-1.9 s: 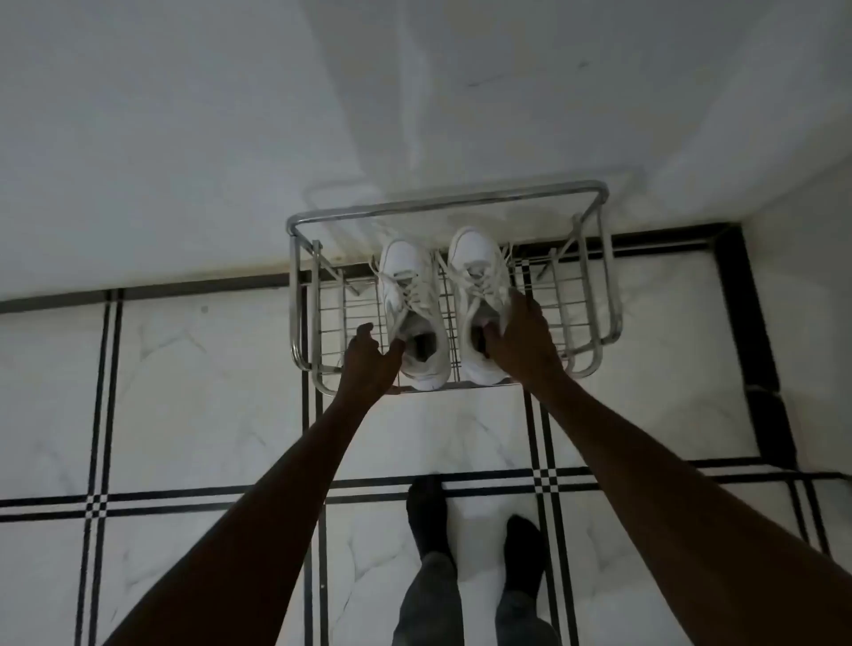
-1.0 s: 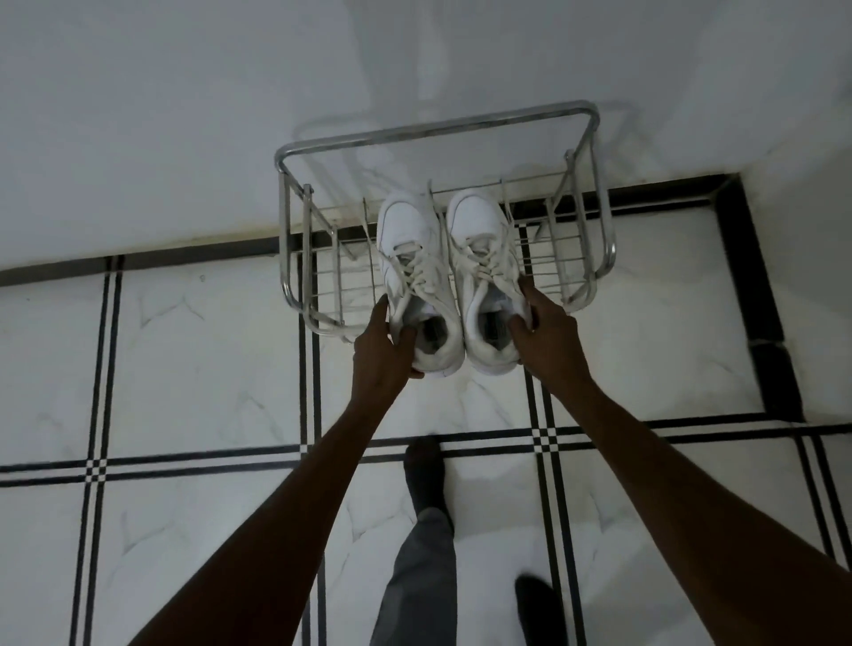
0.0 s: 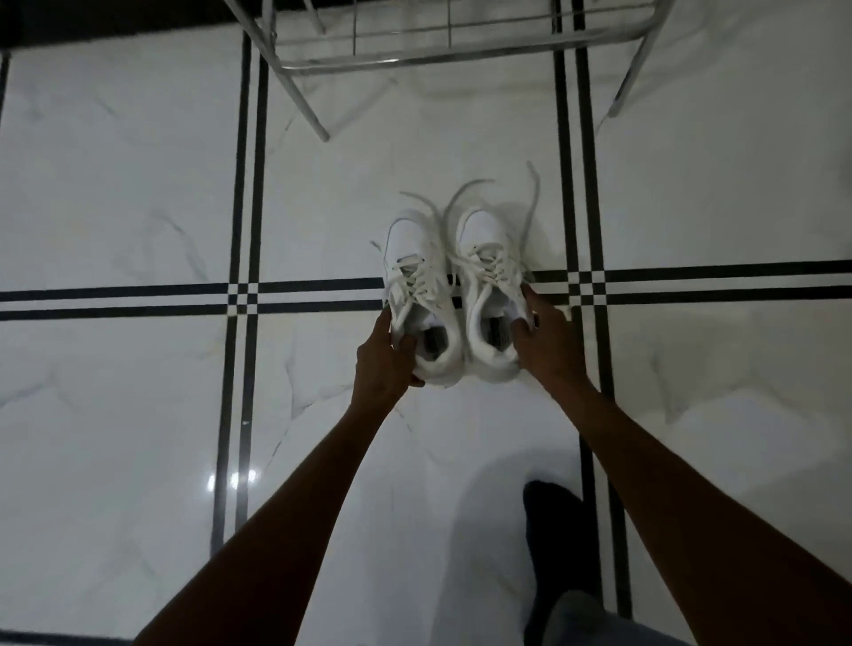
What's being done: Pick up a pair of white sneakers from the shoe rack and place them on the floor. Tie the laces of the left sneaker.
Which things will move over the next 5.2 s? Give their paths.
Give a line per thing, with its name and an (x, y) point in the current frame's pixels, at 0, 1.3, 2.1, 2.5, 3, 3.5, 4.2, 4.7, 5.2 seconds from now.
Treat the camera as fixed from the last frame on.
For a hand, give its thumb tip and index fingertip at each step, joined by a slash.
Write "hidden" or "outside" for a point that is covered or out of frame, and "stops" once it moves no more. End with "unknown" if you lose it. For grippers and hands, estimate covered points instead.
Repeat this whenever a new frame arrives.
white sneaker: (422, 297) (401, 334) (394, 337) (397, 334) (396, 340) (391, 349) (393, 349) (393, 347) (397, 339)
left hand: (407, 333)/(393, 302) (358, 301)/(372, 287) (319, 282)/(358, 283) (392, 315)/(383, 320) (356, 317)/(357, 320) (339, 293)/(357, 302) (365, 281)/(386, 306) (359, 278)/(374, 280) (325, 310)/(353, 315)
right hand: (519, 318)/(525, 285) (416, 287)/(413, 291) (398, 297)/(400, 297) (417, 303)/(422, 315) (422, 295)/(425, 312) (410, 277)/(397, 270) (396, 309)/(392, 301) (381, 301)/(389, 290) (428, 289)/(431, 306)

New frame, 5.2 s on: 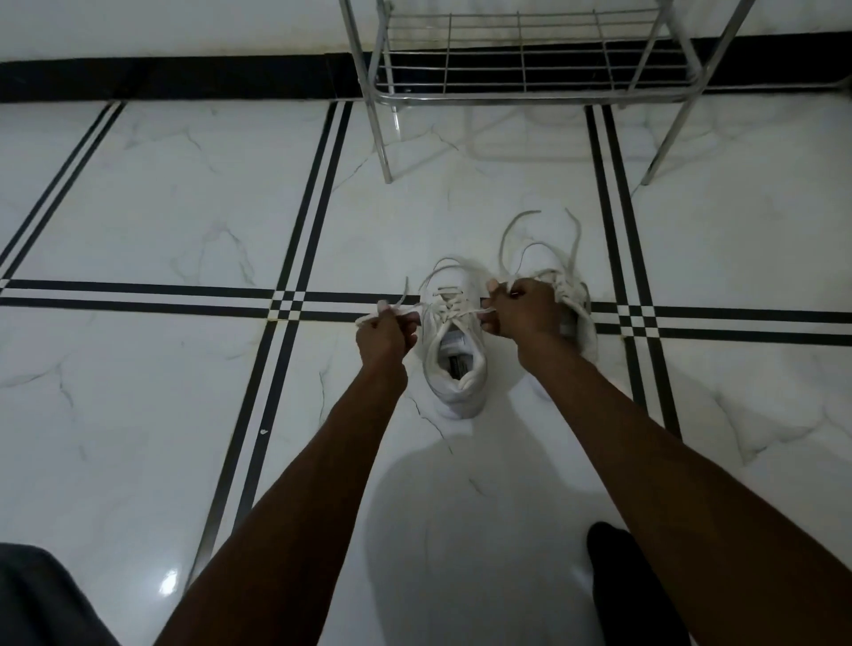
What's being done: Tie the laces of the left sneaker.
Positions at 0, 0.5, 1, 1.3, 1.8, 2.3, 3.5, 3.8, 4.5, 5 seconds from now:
left hand: (382, 304)/(406, 317) (438, 296)/(425, 330) (416, 317)/(408, 320) (412, 296)/(424, 322) (421, 313)/(423, 318) (425, 257)/(440, 285) (444, 301)/(431, 247) (430, 305)/(421, 275) (425, 301)/(426, 298) (399, 325)/(399, 322)
right hand: (494, 286)/(499, 299) (464, 297)/(474, 317) (478, 300)/(483, 318) (477, 301)/(478, 319) (478, 314)/(488, 324) (470, 245)/(458, 265) (446, 276)/(449, 284) (448, 300)/(446, 297) (485, 300)/(493, 303) (507, 310)/(528, 312)

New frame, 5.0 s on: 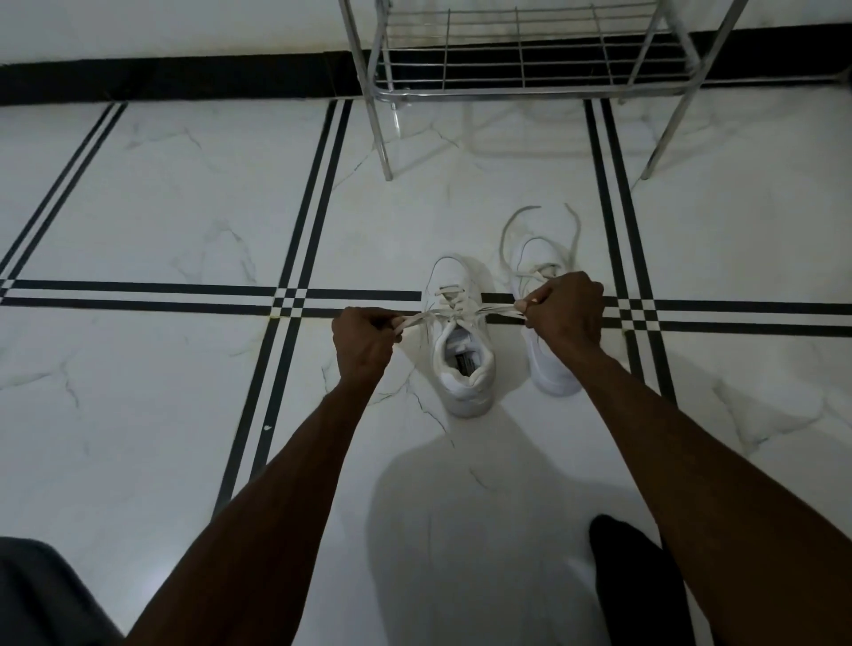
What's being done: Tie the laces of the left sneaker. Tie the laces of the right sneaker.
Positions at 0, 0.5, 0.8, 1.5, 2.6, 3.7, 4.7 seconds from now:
white sneaker: (458, 337) (456, 340) (456, 339) (455, 338) (420, 327) stops
left hand: (400, 322)/(400, 319) (395, 310)/(402, 295) (419, 329)/(428, 321) (390, 333)/(406, 331) (378, 287)/(410, 305) (562, 308)/(538, 304) (506, 289)/(501, 301)
right hand: (508, 306)/(528, 308) (493, 305)/(484, 280) (476, 321)/(470, 318) (501, 317)/(495, 332) (421, 314)/(424, 317) (563, 307)/(567, 303) (577, 291)/(581, 306)

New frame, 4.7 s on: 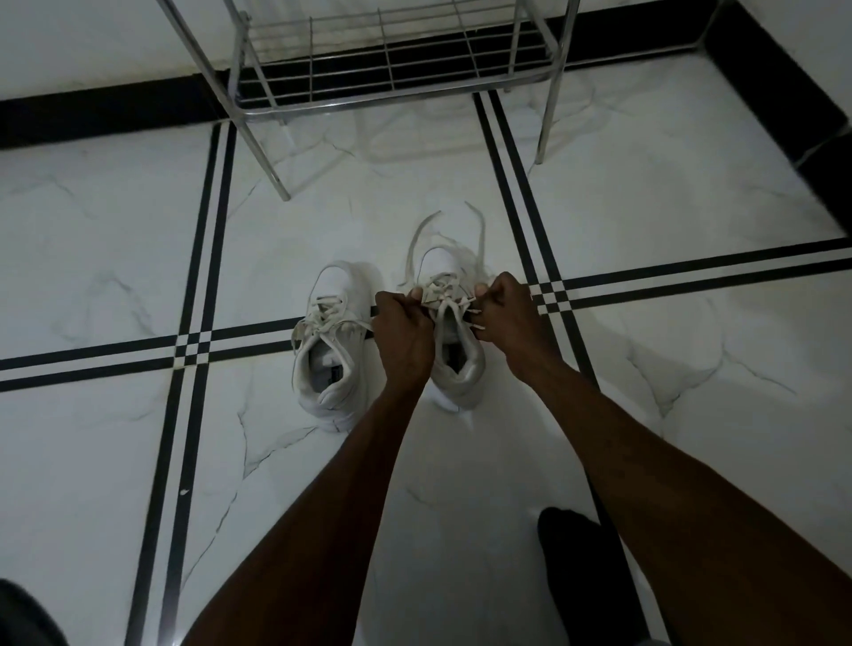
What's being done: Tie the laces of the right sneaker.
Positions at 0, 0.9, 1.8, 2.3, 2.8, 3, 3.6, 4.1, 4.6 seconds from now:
left hand: (408, 296)/(407, 308) (420, 235)/(428, 248) (411, 249)/(419, 266) (373, 310)/(391, 312) (445, 293)/(438, 311) (430, 284)/(421, 305) (437, 291)/(427, 305) (412, 311)/(401, 313) (398, 293)/(407, 315)
right hand: (474, 287)/(481, 301) (423, 282)/(420, 287) (443, 275)/(450, 266) (501, 297)/(500, 304) (456, 287)/(463, 297) (455, 286)/(472, 302) (455, 292)/(465, 303) (474, 288)/(473, 295) (475, 288)/(476, 303)

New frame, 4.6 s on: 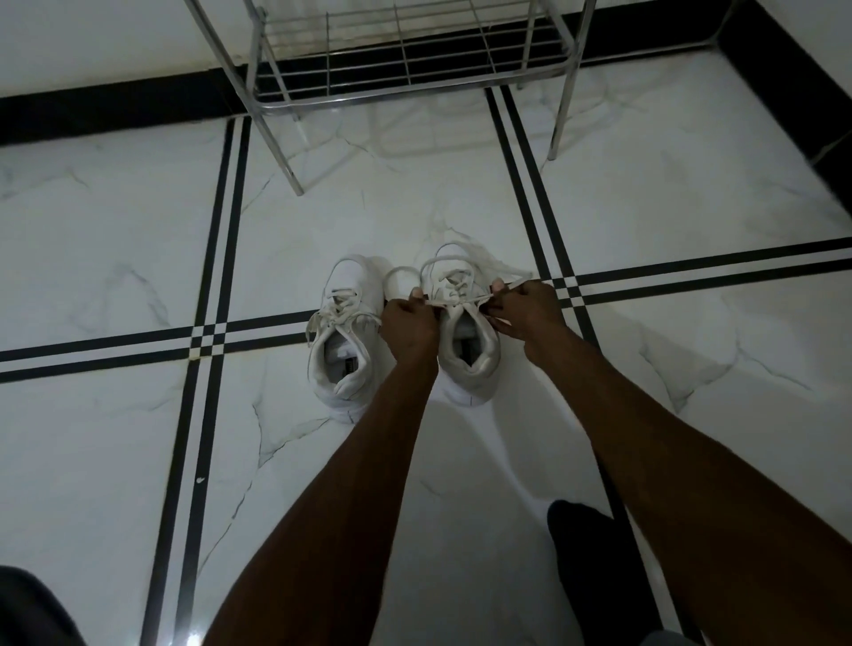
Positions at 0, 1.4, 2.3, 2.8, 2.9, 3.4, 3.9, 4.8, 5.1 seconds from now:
left hand: (413, 286)/(421, 308) (438, 257)/(456, 251) (440, 286)/(427, 251) (445, 286)/(460, 267) (444, 276)/(455, 270) (399, 310)/(410, 311) (405, 310)/(405, 314) (432, 312)/(432, 305) (433, 307)/(433, 309)
right hand: (490, 282)/(490, 297) (476, 263)/(463, 233) (461, 282)/(456, 273) (458, 273)/(462, 264) (458, 275)/(464, 265) (518, 292)/(529, 299) (519, 299)/(529, 304) (485, 313)/(490, 302) (492, 289)/(484, 283)

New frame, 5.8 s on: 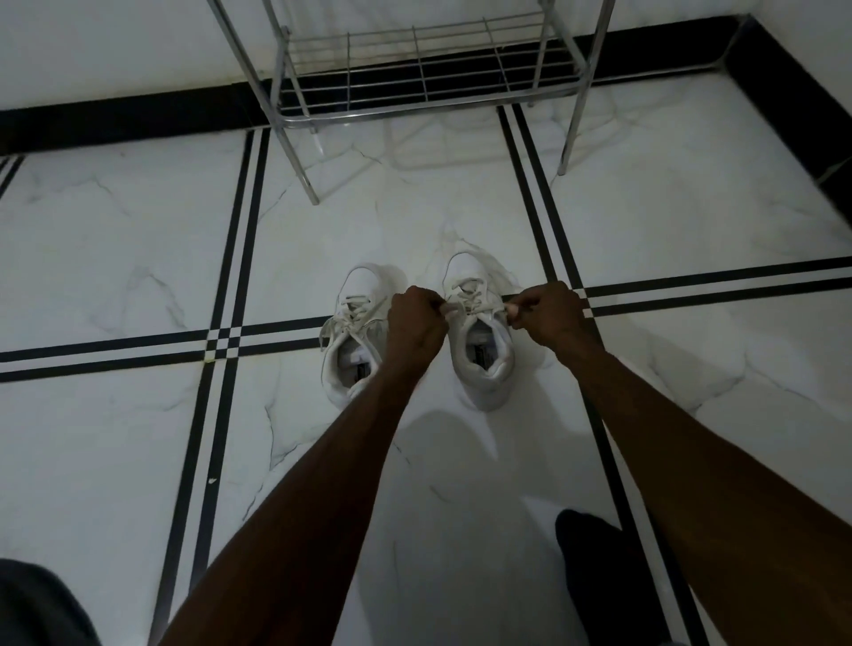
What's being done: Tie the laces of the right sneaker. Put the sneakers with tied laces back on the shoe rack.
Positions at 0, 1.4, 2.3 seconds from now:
white sneaker: (357, 342) (378, 235) outside
white sneaker: (478, 330) (449, 227) outside
left hand: (447, 320)/(444, 317) (353, 256)/(341, 233) outside
right hand: (508, 312)/(510, 307) (475, 244)/(476, 246) outside

